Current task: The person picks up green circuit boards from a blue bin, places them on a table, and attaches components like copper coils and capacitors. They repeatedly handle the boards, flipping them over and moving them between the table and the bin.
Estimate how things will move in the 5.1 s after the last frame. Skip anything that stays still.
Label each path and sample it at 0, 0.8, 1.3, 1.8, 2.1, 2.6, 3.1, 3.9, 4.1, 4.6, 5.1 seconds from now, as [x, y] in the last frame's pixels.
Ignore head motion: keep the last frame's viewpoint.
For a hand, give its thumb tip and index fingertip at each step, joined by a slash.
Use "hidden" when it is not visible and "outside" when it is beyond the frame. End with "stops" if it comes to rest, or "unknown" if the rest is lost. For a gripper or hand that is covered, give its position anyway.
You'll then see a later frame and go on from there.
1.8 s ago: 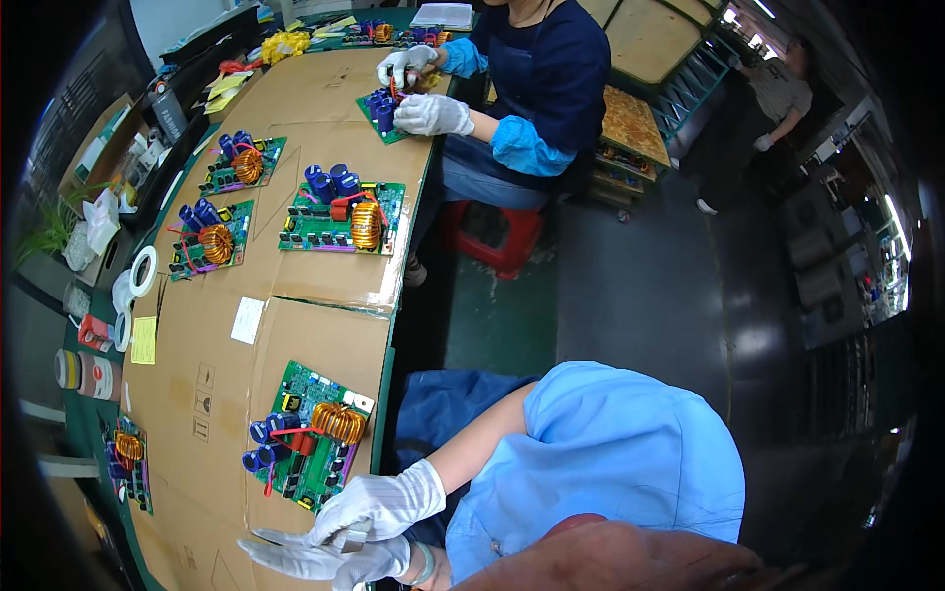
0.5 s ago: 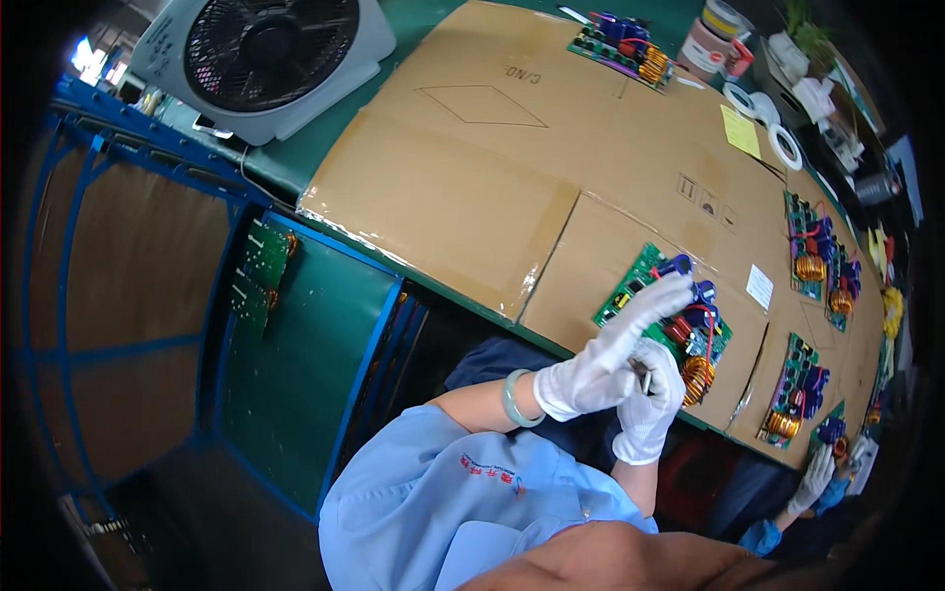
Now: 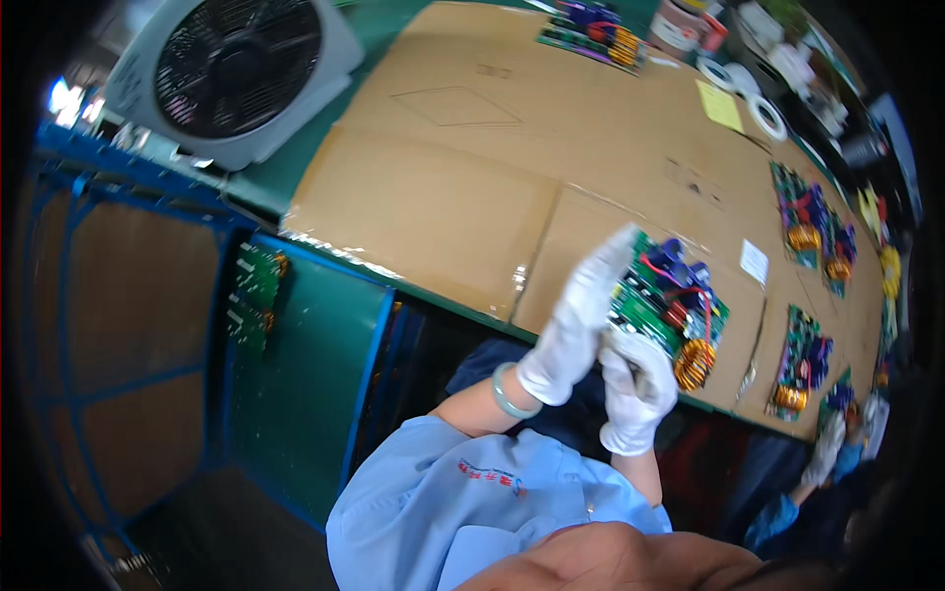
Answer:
small metal blade: [622, 368] [571, 367] [593, 359] [615, 351] [656, 370] [627, 391] [637, 400] [653, 415] [637, 400] hidden hidden
left hand: [559, 312]/[623, 234] [539, 342]/[602, 240] unknown
right hand: [608, 352]/[618, 344] [573, 358]/[588, 329] [613, 362]/[620, 347] [608, 356]/[629, 341] [646, 373]/[667, 366] [613, 391]/[640, 376] [634, 400]/[650, 384] [610, 395]/[629, 371] [603, 384]/[609, 351] [645, 341]/[651, 310] [730, 334]/[746, 309]

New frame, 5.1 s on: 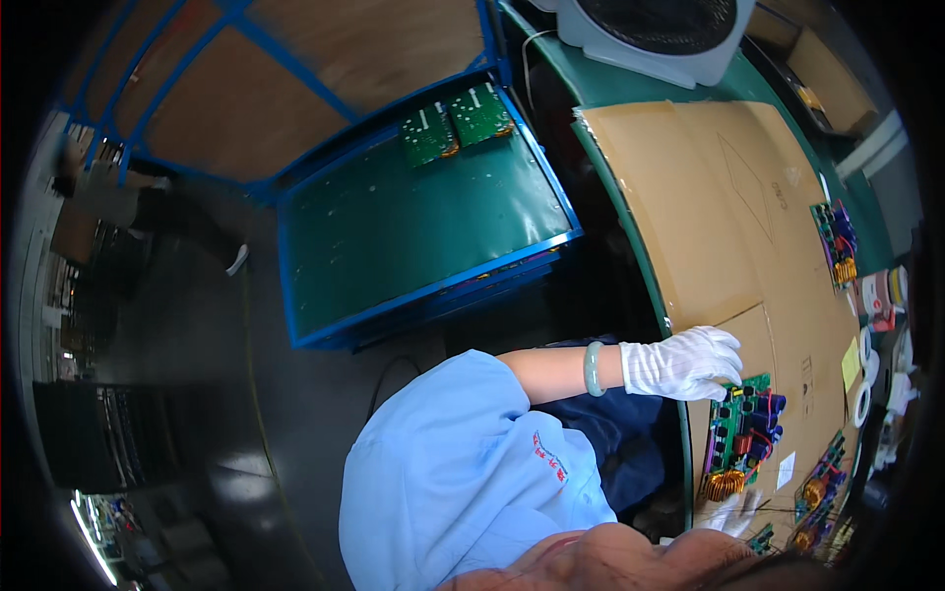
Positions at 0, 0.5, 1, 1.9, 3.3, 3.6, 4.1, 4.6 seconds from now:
green circuit board with copper coil: [741, 434] [739, 433] [754, 435] [751, 450] [741, 418] [740, 416] [728, 379] [722, 377]
left hand: [718, 401]/[733, 384] [714, 364]/[729, 350] [732, 379]/[748, 361] [716, 446]/[759, 395] [707, 384]/[728, 362] [676, 472]/[722, 443] [698, 352]/[729, 358] [694, 352]/[732, 332]
right hand: [741, 493]/[760, 489] [697, 478]/[741, 471] [727, 484]/[765, 474] [742, 496]/[771, 476] [681, 443]/[732, 450] [729, 488]/[744, 486] [732, 479]/[746, 478] [731, 479]/[747, 478]

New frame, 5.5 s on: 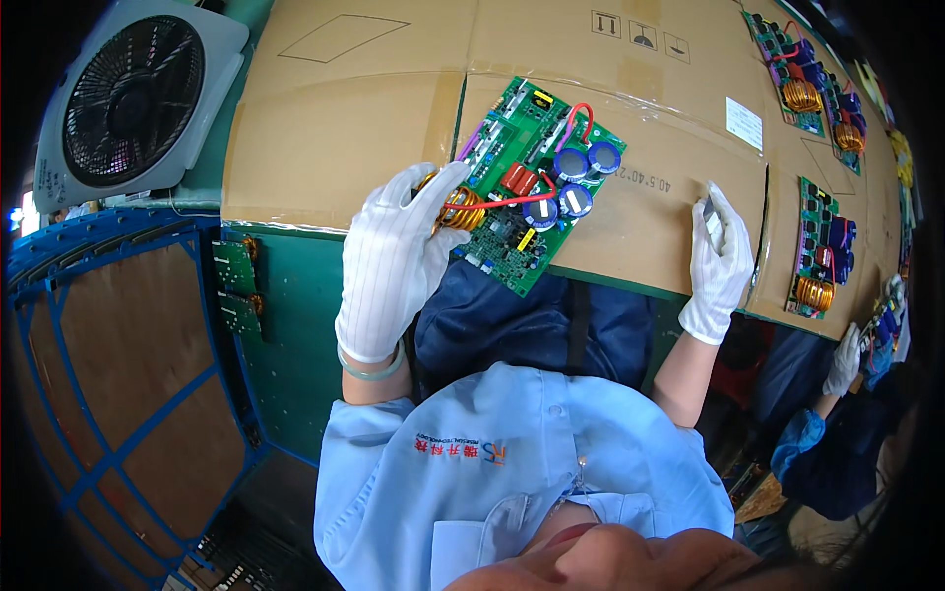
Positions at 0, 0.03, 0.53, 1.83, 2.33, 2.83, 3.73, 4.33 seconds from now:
green circuit board with copper coil: [529, 185] [528, 184] [528, 185] [527, 183] [515, 179] [514, 178] [434, 117] [367, 116]
small metal blade: [712, 225] [712, 224] [712, 224] [679, 200] [674, 198] [673, 200] [700, 221] [715, 223]
left hand: [459, 234]/[465, 168] [458, 234]/[464, 168] [456, 234]/[462, 168] [489, 237]/[455, 178] [482, 219]/[443, 177] [477, 206]/[442, 176] [400, 159]/[416, 125] [381, 177]/[405, 152]
right hand: [700, 210]/[714, 192] [700, 210]/[714, 191] [701, 207]/[712, 190] [683, 210]/[703, 191] [678, 213]/[696, 195] [678, 214]/[697, 196] [694, 213]/[706, 194] [704, 209]/[713, 191]

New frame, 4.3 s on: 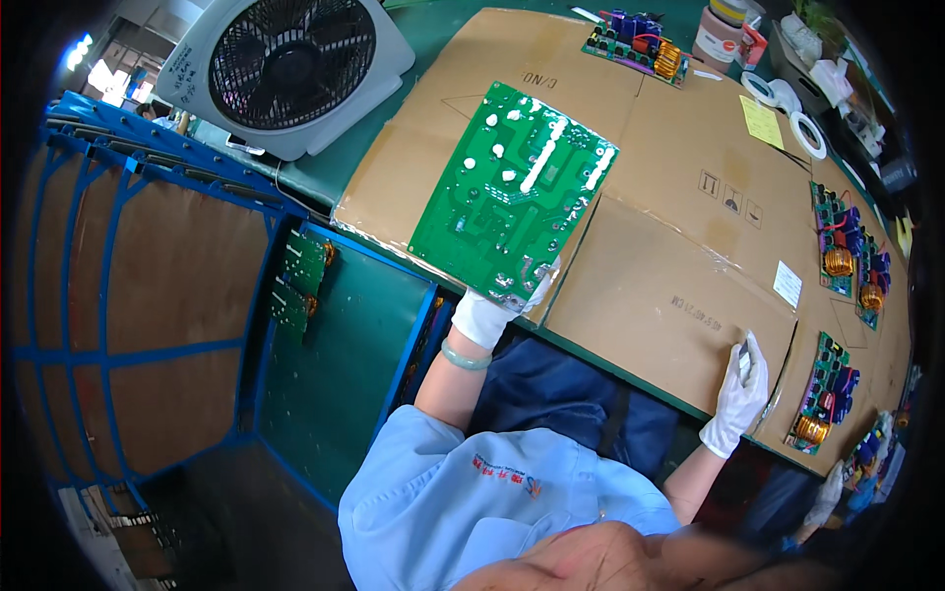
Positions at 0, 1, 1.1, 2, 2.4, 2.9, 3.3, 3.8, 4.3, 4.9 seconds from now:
green circuit board with copper coil: [512, 195] [522, 199] [526, 202] [655, 307] [663, 310] [686, 301] [688, 300] [657, 310] [658, 303] [369, 358]
small metal blade: [744, 362] [742, 361] [741, 362] hidden hidden hidden hidden [689, 386] [737, 355] hidden
left hand: [505, 250]/[532, 238] [553, 265]/[552, 228] [553, 264]/[547, 228] [651, 415]/[676, 364] [568, 345]/[581, 326] [543, 304]/[547, 286] [548, 310]/[554, 291] [596, 371]/[601, 346] [680, 373]/[688, 329] [345, 386]/[358, 346]
right hand: [738, 350]/[750, 336] [736, 351]/[747, 339] [736, 351]/[747, 339] [698, 389]/[727, 362] [677, 384]/[720, 337] [704, 364]/[745, 308] [707, 362]/[746, 307] [654, 380]/[703, 334] [733, 354]/[753, 337] [758, 341]/[771, 328]

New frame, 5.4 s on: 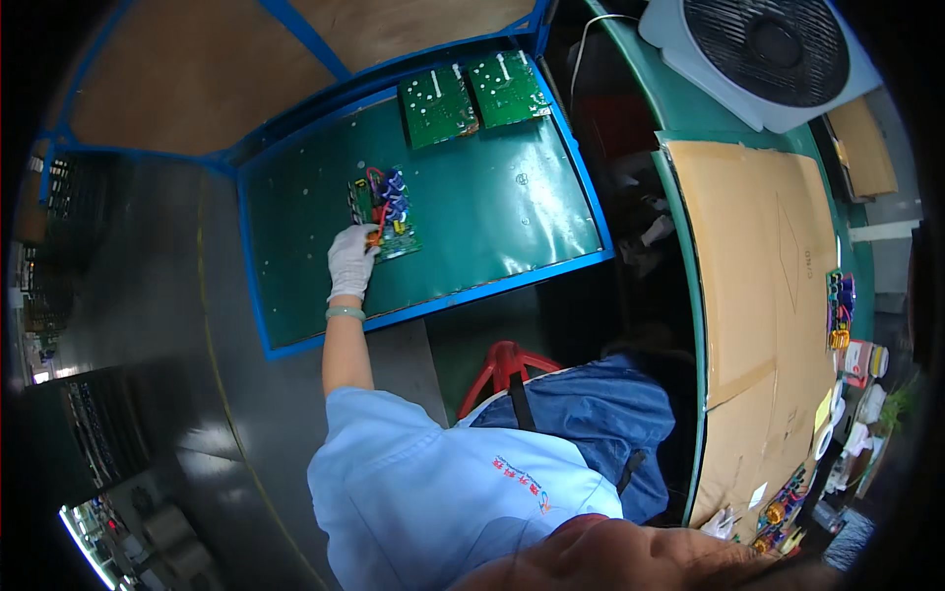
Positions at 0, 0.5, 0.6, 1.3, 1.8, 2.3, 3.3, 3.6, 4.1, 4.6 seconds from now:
green circuit board with copper coil: [384, 211] [375, 165] [377, 146] [383, 135] stops
green circuit board with copper coil: hidden hidden hidden hidden [714, 559] [710, 560] [757, 501] [757, 502] [750, 501] [749, 499]
left hand: [380, 249]/[375, 226] [377, 194]/[361, 172] [376, 176]/[362, 155] [444, 201]/[421, 183] [695, 378]/[695, 381] [706, 395]/[708, 395] [710, 419]/[711, 418] [711, 426]/[709, 422] stops
right hand: [723, 509]/[731, 509] [730, 501]/[744, 500] [733, 500]/[739, 501] [722, 515]/[727, 515] [690, 567]/[696, 572] [684, 561]/[695, 575] [727, 526]/[749, 504] [725, 527]/[749, 505] stops

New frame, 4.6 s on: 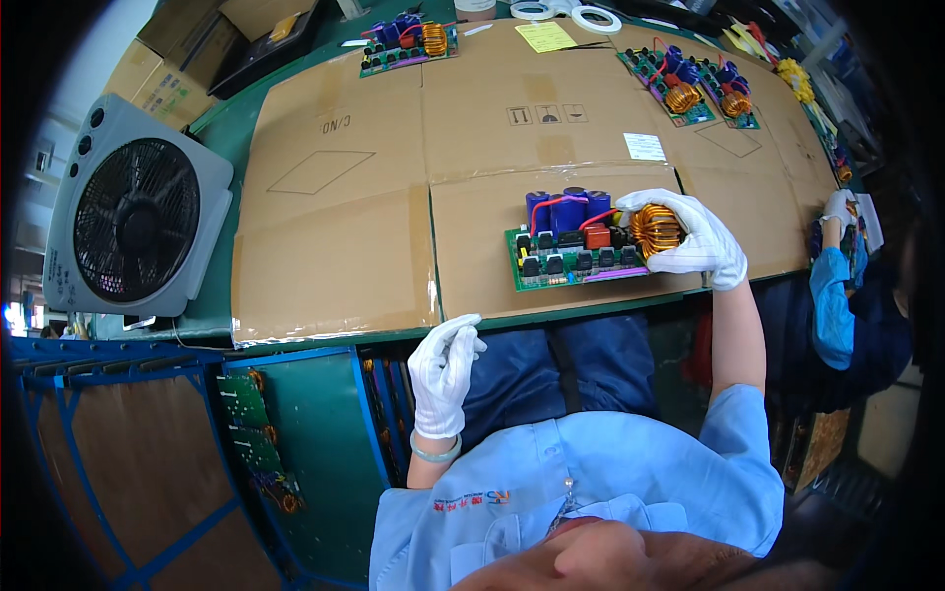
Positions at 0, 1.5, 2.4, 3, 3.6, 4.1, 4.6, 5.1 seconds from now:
green circuit board with copper coil: [591, 241] [591, 241] [591, 241] [593, 239] [556, 228] [547, 236] [498, 256] [465, 291]
left hand: [465, 328]/[471, 318] [567, 329]/[519, 249] [443, 293]/[435, 269] [445, 288]/[440, 278] [458, 293]/[452, 281] [551, 295]/[556, 252] [490, 295]/[459, 255] [431, 331]/[396, 317]
right hand: [652, 265]/[630, 211] [648, 265]/[627, 207] [647, 266]/[626, 207] [649, 268]/[629, 207] [574, 296]/[588, 241] [716, 226]/[670, 193] [670, 222]/[653, 208] [668, 219]/[654, 204]

